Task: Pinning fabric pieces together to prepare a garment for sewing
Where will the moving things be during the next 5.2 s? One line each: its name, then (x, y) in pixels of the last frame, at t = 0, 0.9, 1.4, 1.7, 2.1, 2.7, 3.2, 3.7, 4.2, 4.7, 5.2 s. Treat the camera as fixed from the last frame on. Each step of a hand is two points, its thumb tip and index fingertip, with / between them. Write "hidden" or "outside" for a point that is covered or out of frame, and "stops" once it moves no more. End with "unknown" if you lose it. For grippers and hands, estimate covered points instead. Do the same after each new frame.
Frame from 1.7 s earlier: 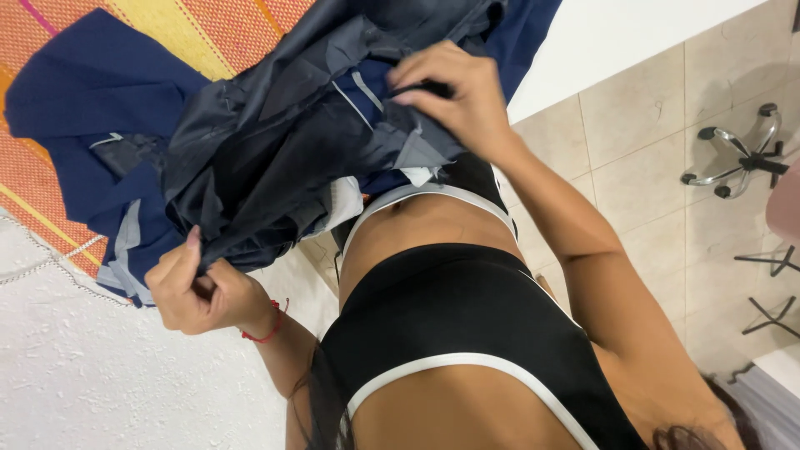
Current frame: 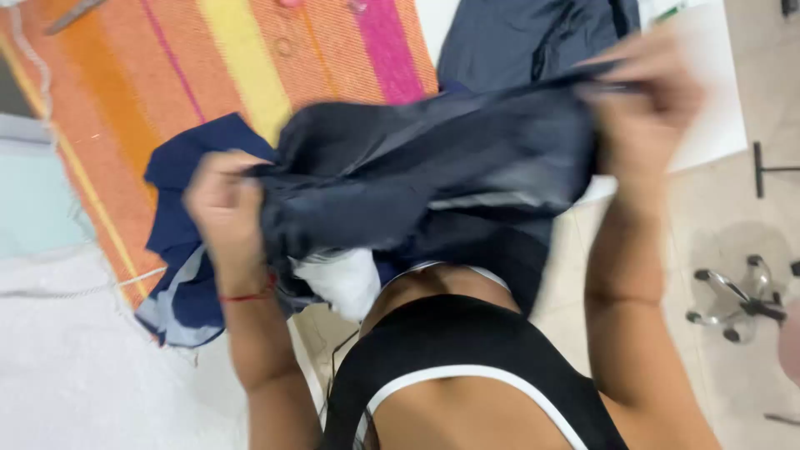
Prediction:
navy garment with dark gray lining: (362, 188) (368, 172) (384, 172) (387, 168) (367, 177) (366, 180) (372, 178) (363, 183) (359, 189) (371, 185) (378, 174)
left hand: (249, 183)/(259, 170) (492, 125)/(487, 129) (487, 140)/(500, 135) (496, 138)/(505, 134) (476, 186)/(468, 155) (484, 165)/(467, 162) (434, 190)/(421, 182) (409, 243)/(401, 189) (403, 249)/(403, 210) (331, 221)/(328, 215) (534, 166)/(513, 138)
right hand: (611, 103)/(612, 97) (506, 134)/(503, 128) (497, 143)/(509, 137) (502, 138)/(519, 135) (526, 140)/(546, 140) (546, 140)/(552, 130) (562, 132)/(569, 132) (576, 118)/(583, 116) (581, 120)/(582, 122) (571, 134)/(574, 131) (526, 149)/(539, 146)

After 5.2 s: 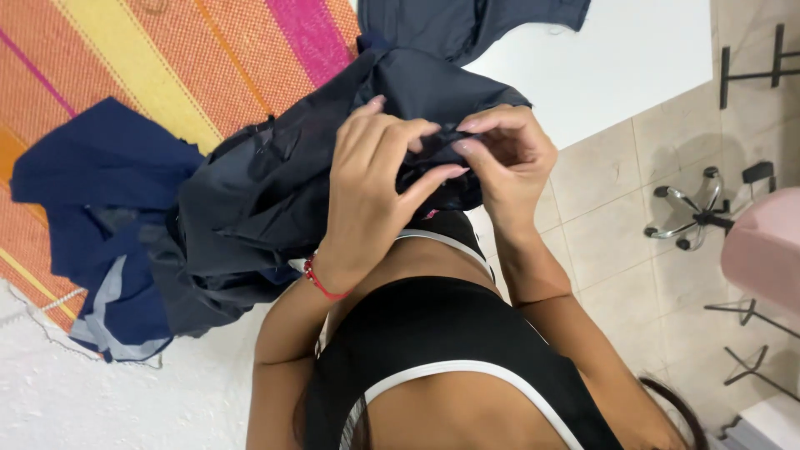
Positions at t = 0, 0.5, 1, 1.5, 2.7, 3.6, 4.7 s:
navy garment with dark gray lining: (275, 194) (288, 183) (290, 178) (290, 182) (286, 187) stops
left hand: (462, 165)/(433, 134) (432, 163)/(420, 164) (419, 162)/(421, 151) (399, 159)/(408, 156) (410, 172)/(380, 160) (403, 183)/(384, 181) (404, 187)/(377, 184)
right hand: (455, 136)/(470, 132) (439, 155)/(465, 130) (428, 164)/(450, 132) (429, 162)/(453, 140) (475, 139)/(476, 145) (426, 172)/(418, 161) (534, 112)/(536, 111)

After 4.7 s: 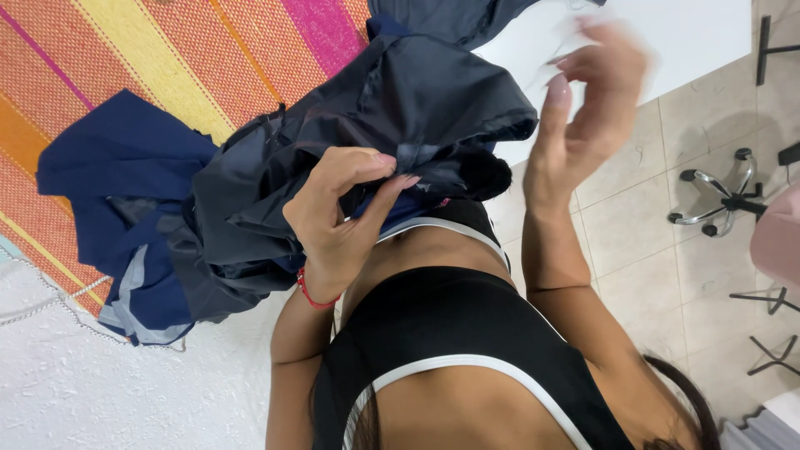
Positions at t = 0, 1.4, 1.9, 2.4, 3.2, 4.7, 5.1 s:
navy garment with dark gray lining: (290, 179) (272, 171) (232, 177) (225, 173) (271, 181) (265, 194) (270, 202)
left hand: (412, 175)/(384, 172) (414, 163)/(407, 153) (360, 154)/(356, 163) (354, 132)/(347, 127) (387, 173)/(391, 167) (411, 197)/(408, 174) (422, 204)/(416, 209)
right hand: (550, 92)/(552, 91) (415, 146)/(416, 144) unknown

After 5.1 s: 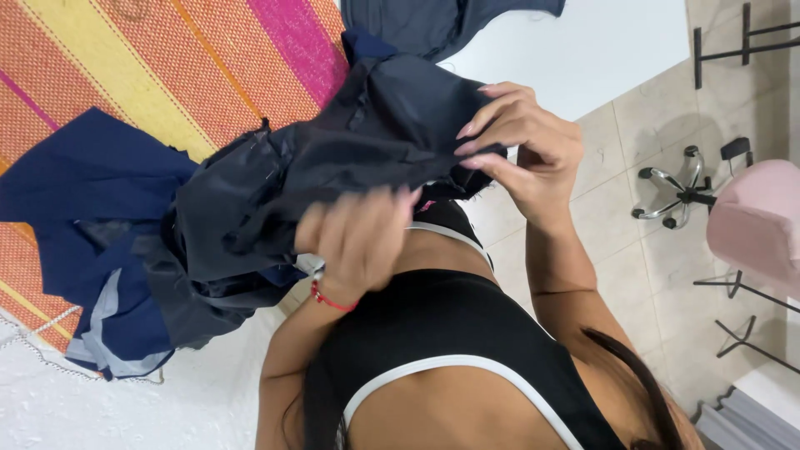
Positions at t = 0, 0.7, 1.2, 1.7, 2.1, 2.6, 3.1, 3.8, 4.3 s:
navy garment with dark gray lining: (262, 200) (271, 205) (280, 208) (259, 201) (240, 192) (229, 188) (226, 187) (257, 177) (253, 184)
silver sewing pin: hidden hidden hidden hidden hidden (358, 112) (364, 116) (377, 131) (386, 140)
silver sewing pin: hidden hidden hidden hidden hidden hidden (344, 56) (384, 187) (384, 194)
left hand: (414, 196)/(410, 200) (414, 179)/(420, 170) (416, 195)/(404, 194) (393, 199)/(385, 182) (343, 161)/(336, 157) (342, 158)/(339, 158) (348, 169)/(347, 178) (370, 188)/(370, 182) (373, 189)/(373, 184)
right hand: (459, 160)/(473, 155) (477, 145)/(493, 145) (481, 138)/(485, 142) (418, 147)/(436, 141) (359, 116)/(369, 108) unknown

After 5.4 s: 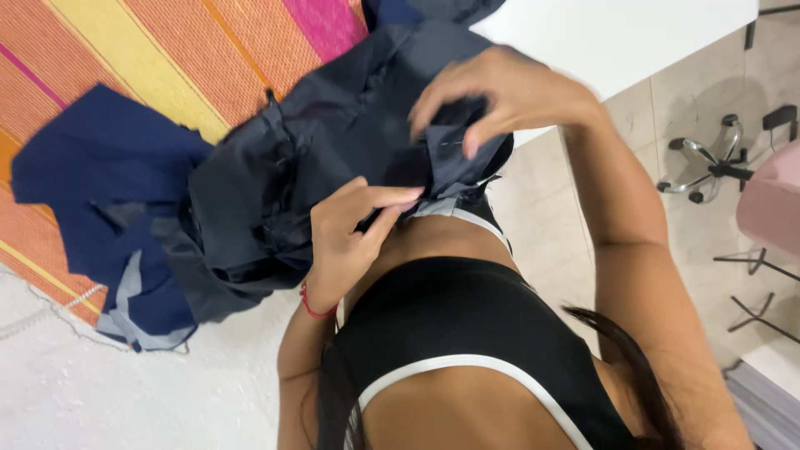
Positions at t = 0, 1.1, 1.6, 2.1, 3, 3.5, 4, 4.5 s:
navy garment with dark gray lining: (281, 175) (249, 176) (245, 172) (227, 177) (265, 173) stops
silver sewing pin: (448, 144) hidden (381, 86) (381, 88) hidden hidden (427, 144) hidden
left hand: (404, 195)/(418, 195) (378, 126)/(370, 126) (374, 119)/(368, 114) (376, 121)/(369, 117) (402, 156)/(402, 153) (405, 168)/(414, 164) (398, 161)/(397, 157) (405, 162)/(398, 147)
right hand: (464, 158)/(417, 135) (371, 99)/(381, 86) unknown

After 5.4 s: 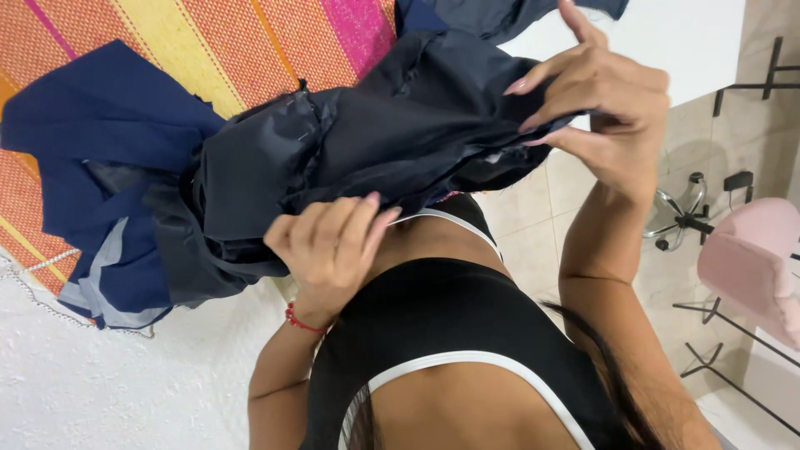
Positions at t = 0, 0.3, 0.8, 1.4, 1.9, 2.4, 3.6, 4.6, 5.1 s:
navy garment with dark gray lining: (288, 162) (291, 171) (290, 179) (307, 181) (289, 174) (277, 180) (278, 178) (247, 157) (238, 157)
left hand: (397, 205)/(372, 199) (400, 231)/(371, 218) (340, 210)/(350, 223) (284, 227)/(275, 216) (330, 184)/(325, 177) (352, 208)/(338, 193) (364, 206)/(365, 204) (346, 185)/(345, 179) (339, 178)/(342, 174)
right hand: (534, 132)/(535, 125) (539, 131)/(547, 120) (564, 91)/(586, 79) (603, 84)/(650, 69) (379, 182)/(379, 160) (355, 189)/(357, 181) (372, 199)/(375, 193) unknown

